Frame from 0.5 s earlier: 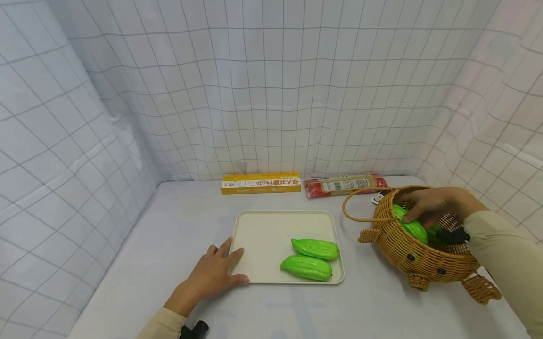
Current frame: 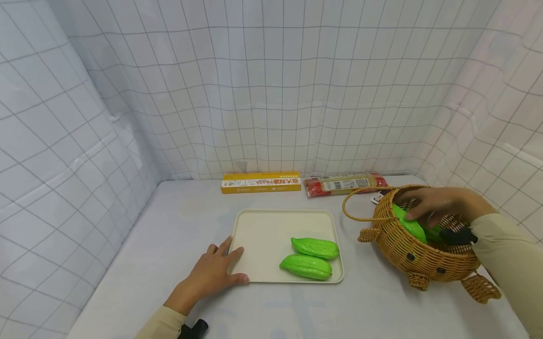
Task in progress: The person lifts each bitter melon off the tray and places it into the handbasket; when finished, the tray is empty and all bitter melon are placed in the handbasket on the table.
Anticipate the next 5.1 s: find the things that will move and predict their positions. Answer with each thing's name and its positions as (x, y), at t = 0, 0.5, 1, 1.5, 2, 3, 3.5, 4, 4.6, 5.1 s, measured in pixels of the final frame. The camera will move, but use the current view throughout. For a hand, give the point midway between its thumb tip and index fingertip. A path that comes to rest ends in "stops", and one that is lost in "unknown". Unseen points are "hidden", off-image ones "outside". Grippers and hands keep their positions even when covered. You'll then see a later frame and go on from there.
green bitter melon: (316, 248) (316, 248) (316, 248) (316, 248) (316, 247) (315, 247) (319, 241) (376, 208) (429, 190) (433, 210)
right hand: (392, 209) (393, 172) (323, 209) (301, 235) (302, 242) (301, 243) (305, 236) (361, 205) (414, 181) (416, 204)

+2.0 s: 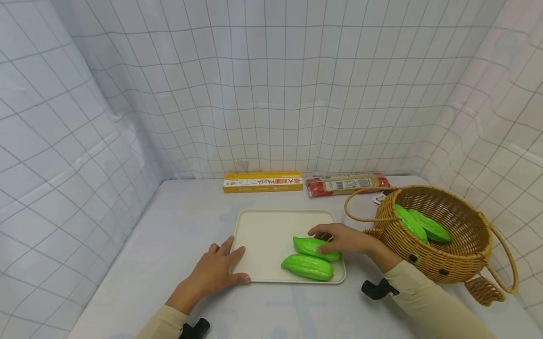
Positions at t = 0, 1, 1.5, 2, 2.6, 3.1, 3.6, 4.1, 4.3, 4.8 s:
green bitter melon: (317, 248) (317, 248) (320, 241) (378, 209) (432, 191) (437, 211) (425, 213) (420, 215) stops
right hand: (303, 242) (303, 243) (307, 236) (363, 205) (418, 182) (419, 204) (406, 205) (403, 205) (403, 206) (411, 198)

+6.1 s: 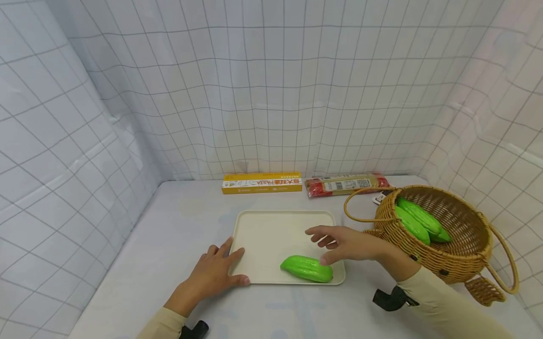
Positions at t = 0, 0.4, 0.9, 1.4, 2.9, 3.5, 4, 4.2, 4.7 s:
green bitter melon: (307, 268) (307, 268) (307, 268) (307, 268) (402, 210) (454, 186) (453, 200) (447, 205) (439, 206)
right hand: (304, 246) (296, 264) (294, 268) (293, 267) (388, 203) (443, 179) (439, 194) (433, 199) (429, 199)

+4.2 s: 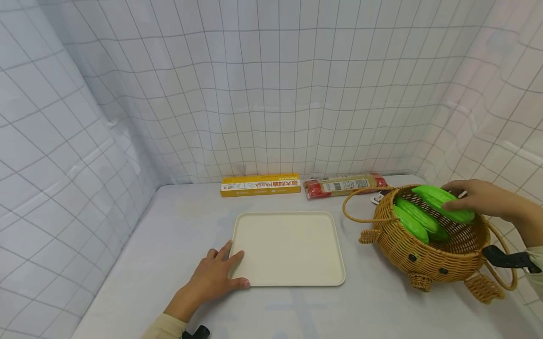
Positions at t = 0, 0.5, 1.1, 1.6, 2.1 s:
green bitter melon: (445, 203) (437, 204) (433, 207) (434, 207) hidden

